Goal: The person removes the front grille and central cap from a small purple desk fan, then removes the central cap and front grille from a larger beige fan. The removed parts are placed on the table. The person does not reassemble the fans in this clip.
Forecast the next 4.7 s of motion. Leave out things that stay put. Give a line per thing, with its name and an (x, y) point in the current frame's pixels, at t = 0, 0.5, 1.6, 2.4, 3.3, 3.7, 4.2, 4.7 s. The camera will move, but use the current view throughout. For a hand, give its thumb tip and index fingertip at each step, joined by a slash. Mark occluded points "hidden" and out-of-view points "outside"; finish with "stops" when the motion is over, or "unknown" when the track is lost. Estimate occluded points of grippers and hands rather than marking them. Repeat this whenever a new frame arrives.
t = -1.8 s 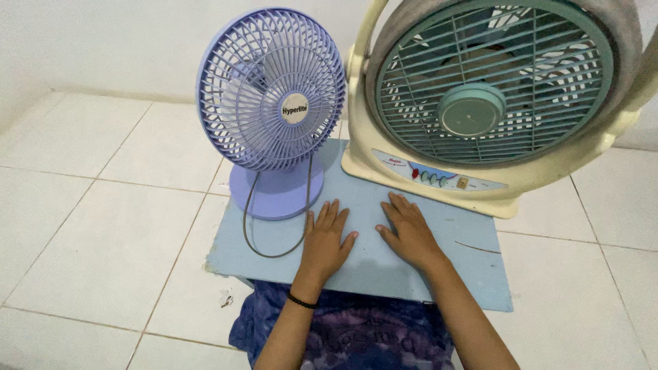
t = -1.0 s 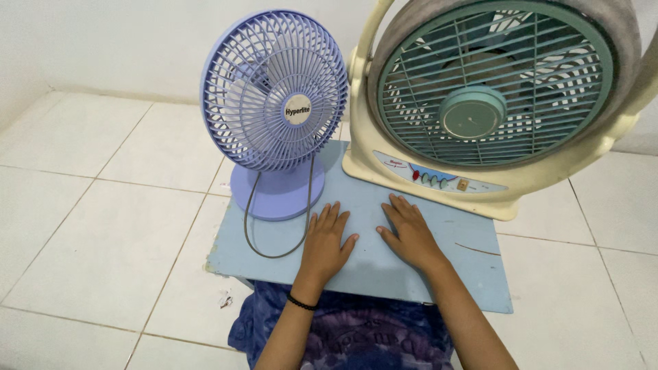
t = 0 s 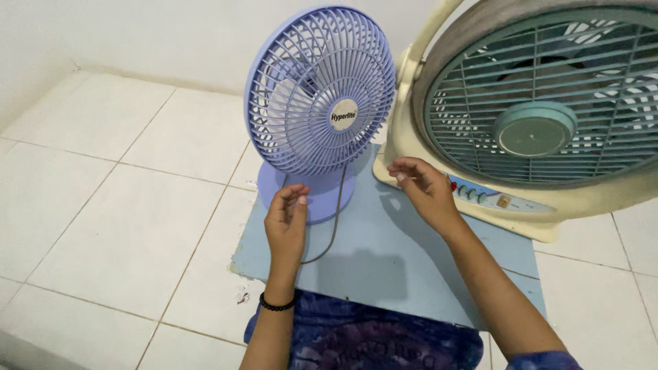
small purple desk fan: (315, 109) (313, 109) (323, 117) (314, 116) (316, 115) (314, 122) (339, 128) (339, 129)
purple front grille: (328, 99) (325, 98) (333, 109) (323, 111) (328, 109) (322, 118) (349, 124) (352, 123)
left hand: (304, 198)/(302, 187) (304, 182)/(288, 161) (319, 188)/(306, 171) (320, 186)/(292, 169) (290, 186)/(271, 166) (279, 176)/(267, 159) (285, 182)/(280, 163) (277, 173)/(272, 148)
right hand: (399, 175)/(394, 161) (369, 136)/(363, 123) (373, 161)/(379, 147) (322, 130)/(383, 34) (329, 128)/(387, 35) (336, 134)/(381, 55) (384, 122)/(417, 59) (302, 181)/(340, 103)

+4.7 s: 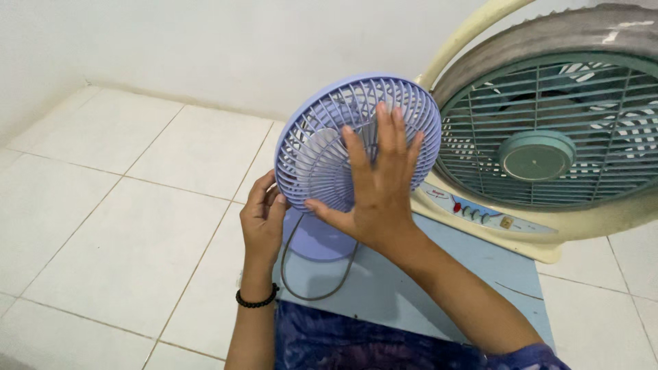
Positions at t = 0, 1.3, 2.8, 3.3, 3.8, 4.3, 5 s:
small purple desk fan: (347, 155) (346, 155) (344, 148) (338, 147) (334, 154) stops
purple front grille: (360, 151) (359, 151) (356, 144) (347, 143) (342, 149) (336, 149) (333, 146)
left hand: (283, 194)/(278, 169) (279, 187)/(275, 161) (276, 188)/(276, 169) (276, 200)/(253, 185) (387, 209)/(393, 197) (401, 210)/(400, 200) (399, 213)/(405, 193)
right hand: (309, 205)/(348, 132) (302, 197)/(301, 193) (347, 196)/(345, 189) (393, 193)/(414, 172) (392, 195)/(385, 189) (393, 197)/(384, 191) (396, 194)/(390, 184)

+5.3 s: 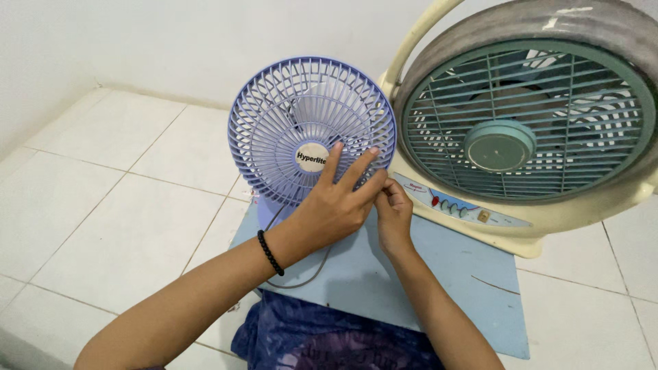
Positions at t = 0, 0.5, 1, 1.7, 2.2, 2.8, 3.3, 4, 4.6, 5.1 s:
small purple desk fan: (311, 144) (309, 150) (310, 155) (312, 154) (313, 154) (313, 157) (309, 157) (315, 151) (315, 146) (315, 146)
purple front grille: (311, 137) (312, 145) (311, 152) (313, 149) (315, 148) (313, 153) (309, 152) (315, 149) (325, 186) (382, 224)
left hand: (369, 202)/(371, 184) (351, 208)/(354, 193) (374, 186)/(376, 168) (387, 151)/(384, 141) (392, 153)/(386, 140) (384, 159)/(381, 149) (349, 158)/(345, 138) (269, 159)/(226, 128) (257, 232)/(202, 176) (297, 254)/(276, 188)
right hand: (377, 189)/(372, 183) (375, 191)/(370, 185) (414, 155)/(412, 143) (401, 140)/(396, 131) (401, 140)/(397, 136) (401, 143)/(399, 137) (396, 161)/(400, 151) (397, 166)/(403, 145) (409, 210)/(431, 168) (448, 241)/(479, 242)

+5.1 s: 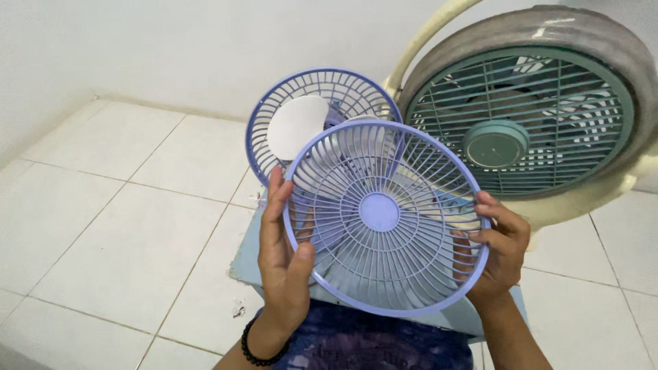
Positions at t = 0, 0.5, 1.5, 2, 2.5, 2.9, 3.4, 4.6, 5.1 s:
small purple desk fan: (319, 147) (319, 147) (319, 147) (319, 147) (319, 147) (319, 147) (308, 158) (285, 121) (288, 125)
purple front grille: (385, 216) (441, 237) (543, 296) (533, 290) (554, 317) stops
left hand: (308, 242)/(287, 183) (382, 238)/(382, 200) (429, 234)/(427, 214) (416, 232)/(414, 214) (406, 224)/(408, 209) (390, 228)/(391, 214) (279, 175)/(234, 167) (242, 149)/(244, 137) (246, 157)/(246, 141)
right hand: (445, 233)/(473, 232) (521, 261)/(534, 235) (574, 325)/(595, 329) (552, 295)/(579, 295) (554, 264)/(569, 250) (547, 218)/(580, 201) (586, 234)/(636, 221) (551, 244)/(586, 235) (547, 244)/(575, 233)

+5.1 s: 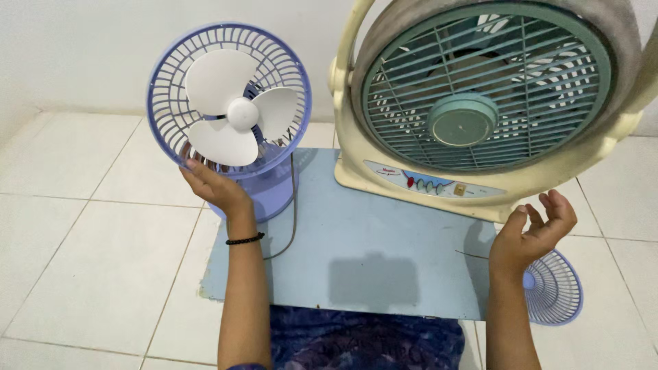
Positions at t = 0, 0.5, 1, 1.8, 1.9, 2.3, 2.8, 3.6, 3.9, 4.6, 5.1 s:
large beige fan: (481, 95) (481, 95) (481, 95) (481, 95) (481, 95) (481, 89) (479, 91) (474, 108) (468, 118) (477, 120) (477, 117)
round green central cap: (463, 121) (463, 121) (463, 121) (463, 121) (463, 121) (463, 121) (463, 121) (463, 121) (463, 121) (459, 161) (456, 158)
left hand: (187, 163)/(188, 144) (189, 193)/(185, 187) (221, 202)/(209, 198) (283, 198)/(270, 178) (317, 175)/(301, 154) (356, 137)/(336, 120) (347, 154)/(333, 137) (341, 159)/(332, 146) (333, 161)/(321, 145) (445, 192)/(460, 160) (451, 179)/(478, 147)
right hand: (522, 213)/(549, 198) (514, 215)/(540, 203) (511, 213)/(535, 202) (527, 201)/(567, 190) (537, 191)/(581, 178) (543, 177)/(572, 163) (544, 180)/(567, 170) (554, 197)/(587, 179) (541, 207)/(574, 190) (483, 191)/(509, 175) (576, 161)/(626, 139)

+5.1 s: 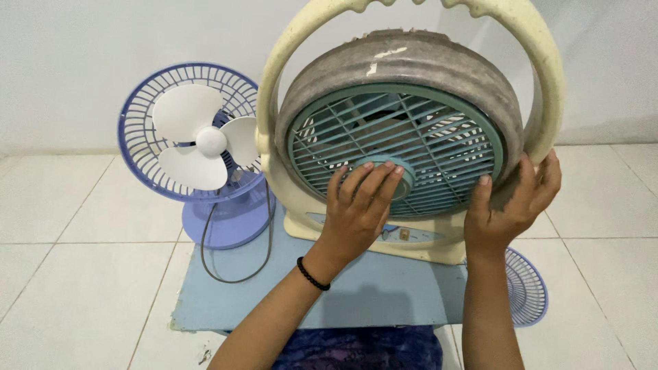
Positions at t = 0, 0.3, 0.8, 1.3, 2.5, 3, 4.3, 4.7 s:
left hand: (387, 196)/(401, 169) (388, 196)/(399, 172) (393, 197)/(393, 176) (411, 195)/(376, 171) (376, 196)/(385, 176) (389, 199)/(369, 173) (385, 192)/(394, 175) (410, 196)/(367, 170)

